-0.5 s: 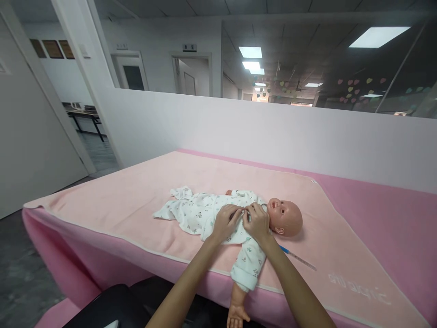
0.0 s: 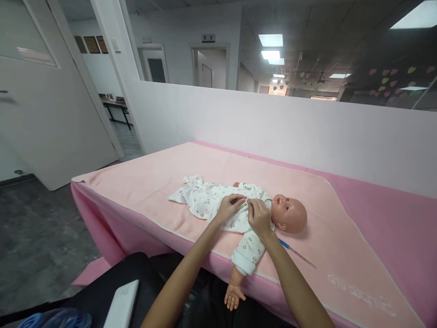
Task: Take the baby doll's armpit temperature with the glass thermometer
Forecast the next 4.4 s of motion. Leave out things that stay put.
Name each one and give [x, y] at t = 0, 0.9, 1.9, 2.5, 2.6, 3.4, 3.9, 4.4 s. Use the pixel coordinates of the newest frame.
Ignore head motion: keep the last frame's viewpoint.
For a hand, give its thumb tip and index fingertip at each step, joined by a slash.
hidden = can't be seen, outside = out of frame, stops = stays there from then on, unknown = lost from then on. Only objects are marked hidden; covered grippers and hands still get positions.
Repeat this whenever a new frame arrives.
left hand: [245, 200]/[247, 200] [243, 201]/[247, 199] [244, 204]/[248, 203] [245, 204]/[245, 206] [246, 204]/[246, 203] [245, 207]/[246, 203] [228, 203]/[232, 201] [227, 203]/[232, 201]
right hand: [251, 205]/[247, 204] [249, 208]/[249, 207] [251, 203]/[250, 205] [251, 203]/[249, 205] [251, 203]/[250, 205] [252, 202]/[250, 205] [247, 205]/[245, 203] [234, 210]/[232, 209]

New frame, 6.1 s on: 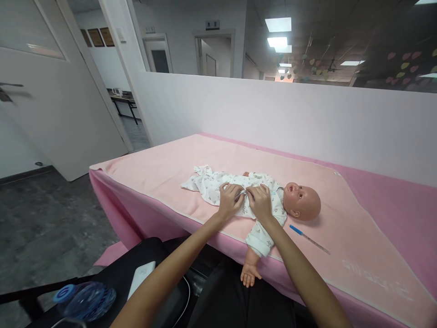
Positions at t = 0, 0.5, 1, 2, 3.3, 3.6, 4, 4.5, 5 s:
left hand: [243, 193]/[244, 193] [235, 189]/[234, 195] [244, 192]/[244, 193] [245, 193]/[249, 193] [229, 182]/[230, 180] [225, 181]/[229, 182] [233, 185]/[235, 184] [237, 187]/[240, 184] [237, 187]/[240, 187]
right hand: [249, 191]/[245, 191] [249, 191]/[245, 190] [252, 191]/[247, 191] [253, 191]/[250, 192] [256, 190]/[252, 190] [256, 190]/[252, 189] [256, 189]/[252, 189] [293, 227]/[287, 224] [326, 253]/[323, 253]

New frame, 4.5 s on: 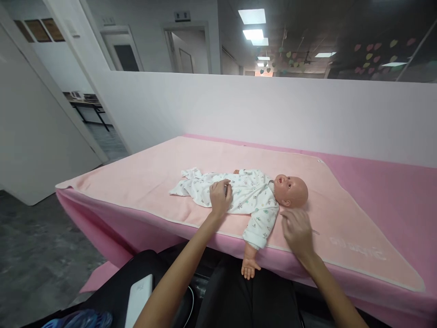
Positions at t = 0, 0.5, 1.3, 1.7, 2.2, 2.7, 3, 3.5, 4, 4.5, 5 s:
glass thermometer with blue tip: [301, 224] [301, 225] [304, 215] [311, 221] [294, 219] [334, 218] [320, 219] [330, 218] [333, 235] [296, 223] [296, 223]
left hand: [229, 185]/[231, 183] [228, 185]/[231, 186] [228, 186]/[231, 187] [228, 186]/[231, 187] [228, 186]/[231, 187] [228, 186]/[231, 187] [228, 187]/[231, 187] [228, 186]/[232, 187] [227, 186]/[231, 187] [271, 187]/[272, 183] [263, 186]/[267, 185]
right hand: [285, 216]/[280, 214] [316, 234]/[314, 235] [301, 211]/[302, 216] [303, 218]/[303, 225] [287, 218]/[287, 223] [329, 200]/[330, 221] [312, 204]/[314, 219] [346, 197]/[331, 224] [309, 220]/[307, 225] [292, 229]/[291, 221] [282, 213]/[278, 199]

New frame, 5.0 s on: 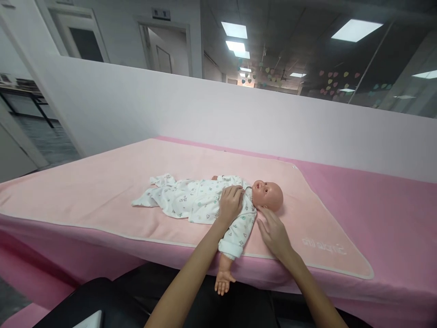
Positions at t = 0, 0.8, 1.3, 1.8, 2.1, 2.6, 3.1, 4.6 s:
left hand: [242, 194]/[245, 193] [239, 193]/[242, 194] [239, 193]/[241, 192] [238, 193]/[241, 191] [238, 193]/[241, 191] [238, 193]/[241, 190] [236, 196]/[237, 193] [228, 196]/[230, 197]
right hand: [260, 220]/[256, 206] [243, 196]/[236, 186] [241, 195]/[238, 183] [242, 194]/[236, 185] [242, 193]/[236, 186] [243, 192]/[238, 185] [248, 194]/[240, 188] [235, 196]/[232, 196]

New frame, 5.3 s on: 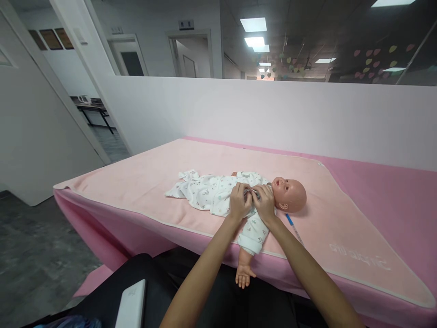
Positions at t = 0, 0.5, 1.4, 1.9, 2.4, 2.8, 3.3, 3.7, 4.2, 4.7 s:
left hand: [247, 193]/[250, 191] [248, 192]/[250, 189] [247, 190]/[250, 188] [240, 192]/[241, 191] [229, 192]/[232, 192] [229, 191]/[234, 191] [232, 192]/[234, 190] [232, 192]/[233, 191] [231, 189]/[233, 189] [220, 190]/[223, 186]

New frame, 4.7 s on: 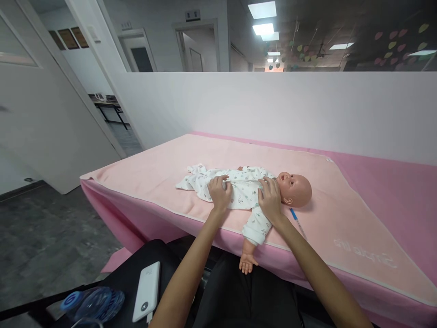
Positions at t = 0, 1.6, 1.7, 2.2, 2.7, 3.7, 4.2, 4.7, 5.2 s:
glass thermometer with blue tip: [299, 224] [299, 227] [301, 227] [273, 177] hidden hidden hidden hidden hidden
left hand: [226, 184]/[228, 180] [252, 166]/[252, 164] [255, 161]/[258, 158] [258, 158]/[265, 158] [260, 163]/[265, 163] [224, 179]/[234, 178] [238, 163]/[248, 153] [257, 169]/[251, 174] [258, 169]/[248, 173]
right hand: [262, 189]/[257, 182] [310, 239]/[306, 238] [314, 240]/[310, 239] [282, 182]/[277, 182] [269, 169]/[273, 165] [275, 177]/[270, 180] [275, 187]/[270, 187] [293, 172]/[290, 173] [304, 174]/[287, 178]

